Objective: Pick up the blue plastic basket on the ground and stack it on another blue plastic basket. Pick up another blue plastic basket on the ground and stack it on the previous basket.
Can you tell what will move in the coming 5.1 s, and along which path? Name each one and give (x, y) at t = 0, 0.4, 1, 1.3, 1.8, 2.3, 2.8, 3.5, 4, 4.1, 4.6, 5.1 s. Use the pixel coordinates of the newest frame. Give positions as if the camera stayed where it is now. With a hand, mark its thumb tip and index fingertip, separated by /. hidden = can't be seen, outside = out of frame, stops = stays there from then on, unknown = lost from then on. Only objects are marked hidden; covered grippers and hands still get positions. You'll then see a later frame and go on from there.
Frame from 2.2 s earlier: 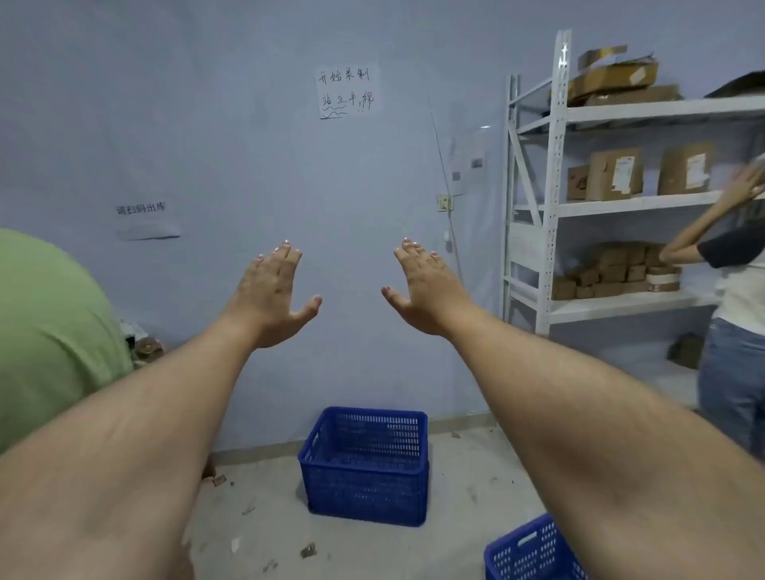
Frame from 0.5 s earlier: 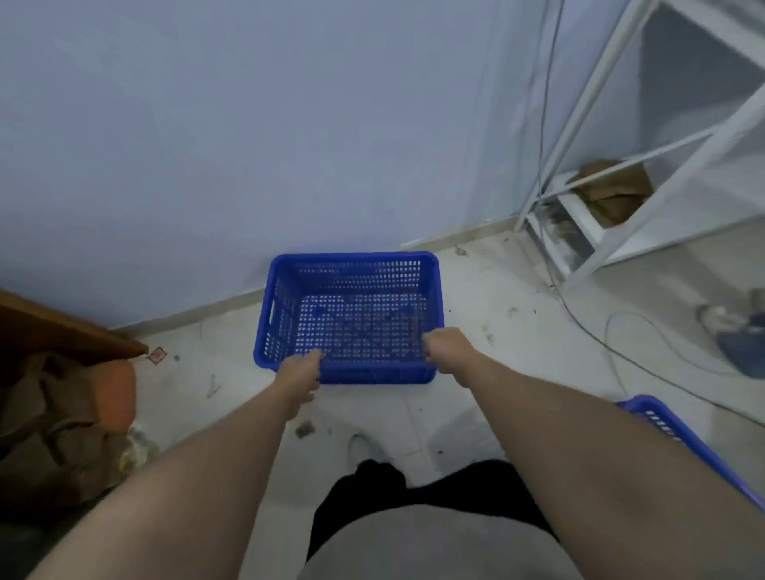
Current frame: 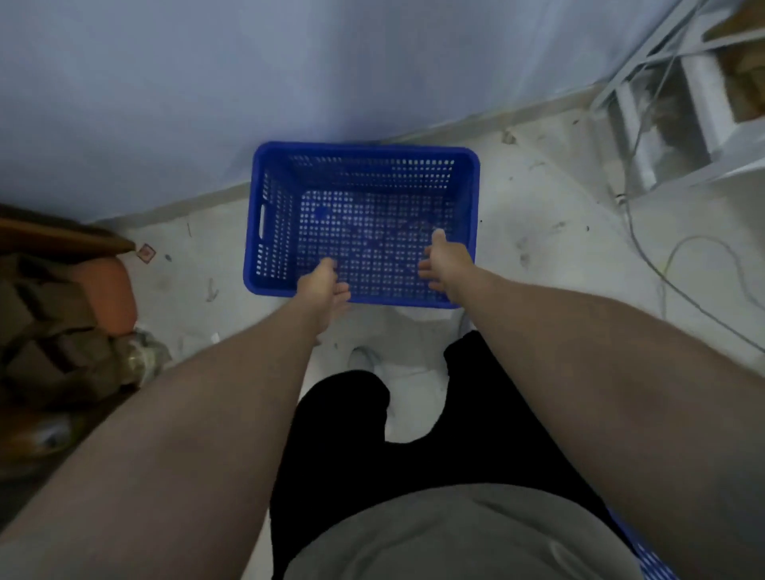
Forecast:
dark blue perforated plastic basket: (362, 225) (362, 225) (369, 219) (364, 199) (364, 193) (378, 229) stops
left hand: (337, 264)/(343, 278) (342, 268)/(345, 278) (320, 291)/(333, 285) (333, 278)/(344, 265) (328, 269)/(328, 263) (415, 82)/(419, 57) (638, 411)/(617, 404) outside outside outside outside outside
right hand: (437, 231)/(430, 254) (416, 280)/(408, 287) (398, 287)/(403, 288) (414, 244)/(416, 244) (414, 241)/(414, 246) (490, 108)/(498, 104) (724, 560)/outside outside outside outside outside outside

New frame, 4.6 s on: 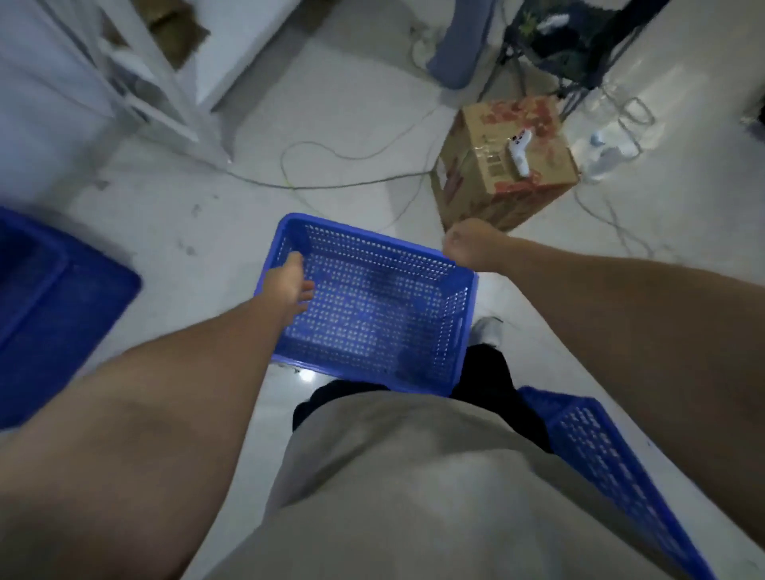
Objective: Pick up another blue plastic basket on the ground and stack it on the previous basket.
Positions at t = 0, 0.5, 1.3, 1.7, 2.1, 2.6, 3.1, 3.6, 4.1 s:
blue perforated plastic basket: (368, 309) (368, 309) (362, 315) (358, 326) (281, 366) outside outside outside outside
left hand: (301, 255)/(310, 272) (333, 326)/(339, 340) (326, 369)/(319, 372) (327, 413)/(319, 419) (253, 516)/(245, 515) outside outside outside outside
right hand: (455, 244)/(455, 259) (436, 242)/(437, 251) (407, 253)/(408, 240) (383, 242)/(383, 234) (238, 220)/(231, 211) outside outside outside outside

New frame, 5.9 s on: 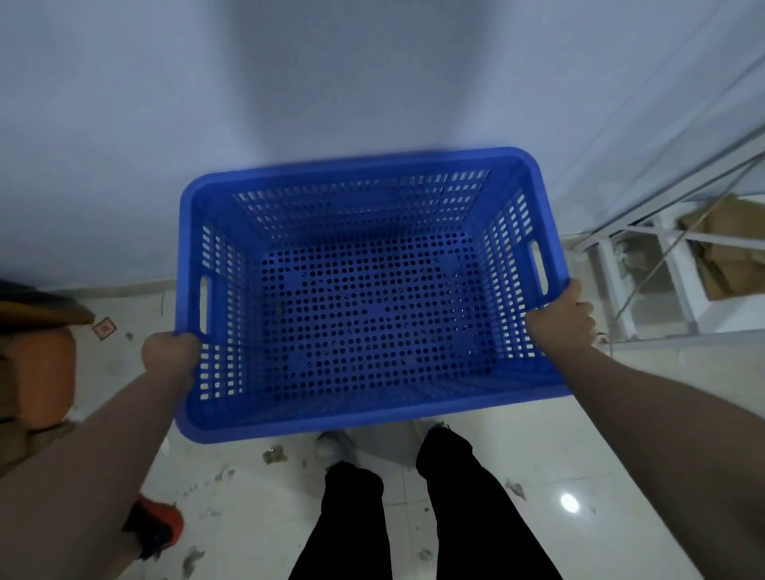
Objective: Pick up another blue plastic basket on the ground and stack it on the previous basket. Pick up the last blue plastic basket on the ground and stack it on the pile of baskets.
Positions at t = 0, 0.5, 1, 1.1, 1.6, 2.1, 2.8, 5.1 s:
left hand: (193, 348)/(194, 344) (178, 345)/(170, 342) (186, 339)/(171, 335) (191, 331)/(179, 326) (194, 378)/(178, 380) (201, 373)/(170, 363) (564, 374)/(558, 413) unknown
right hand: (537, 317)/(573, 285) (529, 322)/(557, 305) (538, 322)/(565, 311) (538, 323)/(562, 312) (544, 343)/(563, 330) (537, 341)/(563, 322) outside unknown

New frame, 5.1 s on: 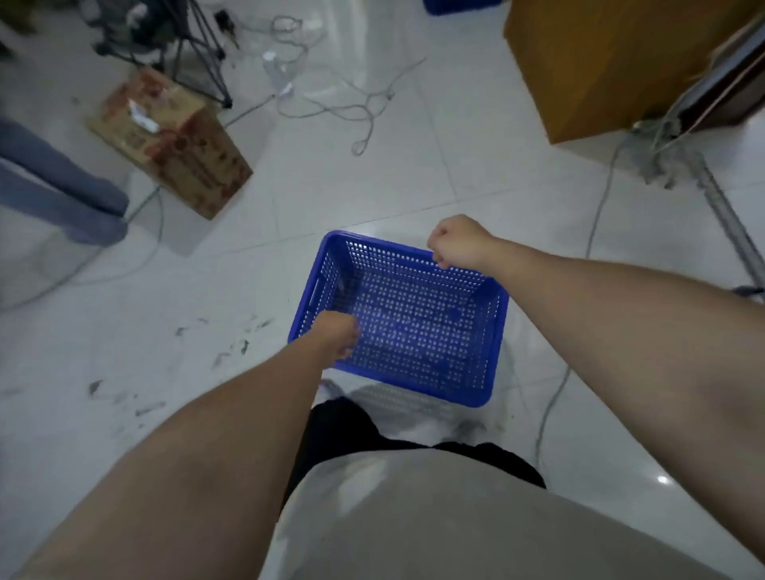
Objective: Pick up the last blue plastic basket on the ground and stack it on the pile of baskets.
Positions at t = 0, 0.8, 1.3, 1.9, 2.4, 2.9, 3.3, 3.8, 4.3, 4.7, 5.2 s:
blue perforated plastic basket: (400, 318) (400, 318) (391, 312) (364, 319) (162, 367) outside outside outside outside outside outside
left hand: (354, 324)/(356, 324) (354, 324)/(360, 320) (374, 366)/(363, 371) (339, 400)/(338, 408) (156, 553)/(148, 552) outside outside outside outside outside outside
right hand: (441, 248)/(436, 254) (405, 228)/(407, 235) (420, 260)/(421, 250) (364, 238)/(359, 239) (24, 244)/(44, 225) outside outside outside outside outside outside

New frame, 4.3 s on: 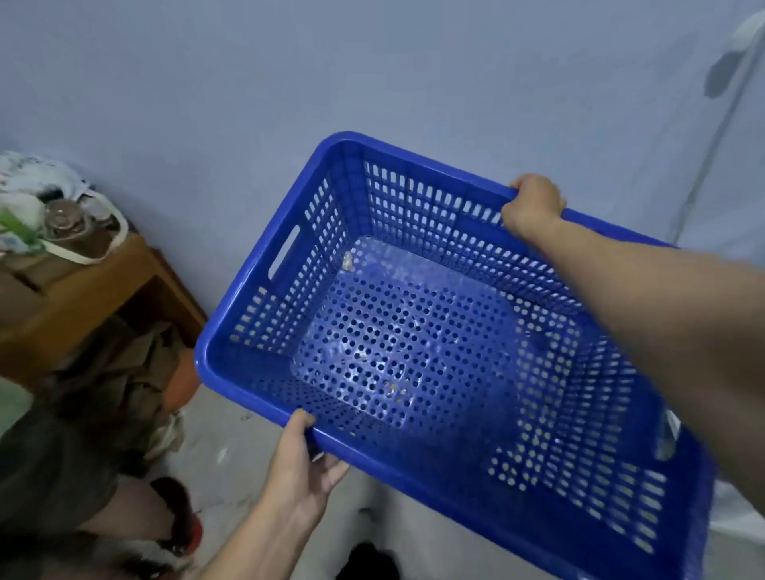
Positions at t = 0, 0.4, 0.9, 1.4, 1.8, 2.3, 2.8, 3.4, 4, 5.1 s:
blue perforated plastic basket: (448, 359) (418, 287) (414, 274) (414, 263) (412, 272) (394, 273) (391, 272) (384, 273) (385, 271) (385, 281)
left hand: (324, 418)/(330, 413) (347, 327)/(354, 318) (356, 314)/(359, 313) (339, 234)/(340, 234) (305, 250)/(302, 222) (296, 243)/(291, 222) (293, 240)/(286, 221) (287, 238)/(282, 235) (288, 239)/(282, 234) (255, 285)/(247, 281)
right hand: (514, 215)/(504, 198) (472, 196)/(468, 194) (437, 201)/(432, 198) (510, 238)/(521, 226) (566, 281)/(579, 256) (547, 287)/(561, 262) (543, 286)/(555, 265) (540, 285)/(555, 266) (542, 284)/(551, 266) (541, 323)/(564, 297)

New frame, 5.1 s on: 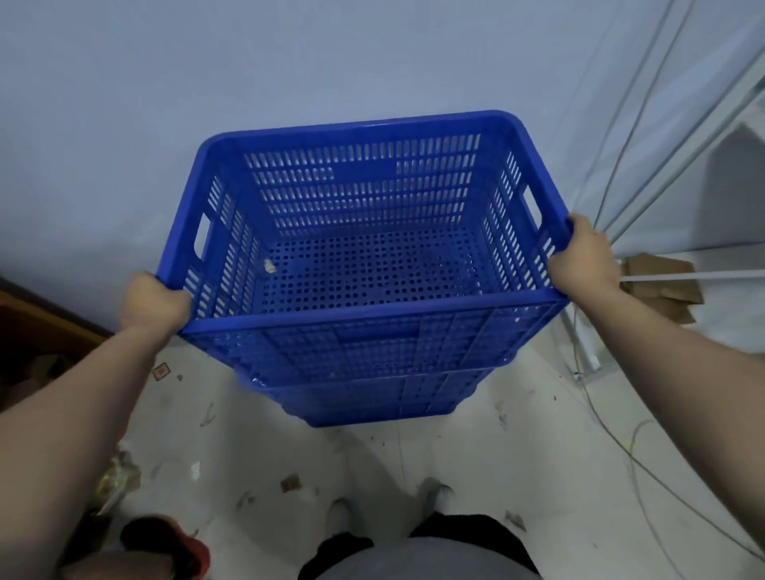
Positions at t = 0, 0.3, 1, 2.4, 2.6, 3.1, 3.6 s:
blue perforated plastic basket: (371, 251) (357, 254) (367, 247) (364, 238) stops
left hand: (182, 300)/(166, 296) (172, 295)/(161, 292) (178, 289)/(164, 292) (219, 281)/(218, 279) (229, 273)/(225, 287) (221, 294)/(213, 315) (224, 288)/(219, 311)
right hand: (555, 256)/(570, 219) (554, 262)/(570, 233) (561, 244)/(575, 241) (481, 267)/(494, 292) (493, 258)/(508, 284) (504, 273)/(510, 302) (502, 270)/(506, 298)

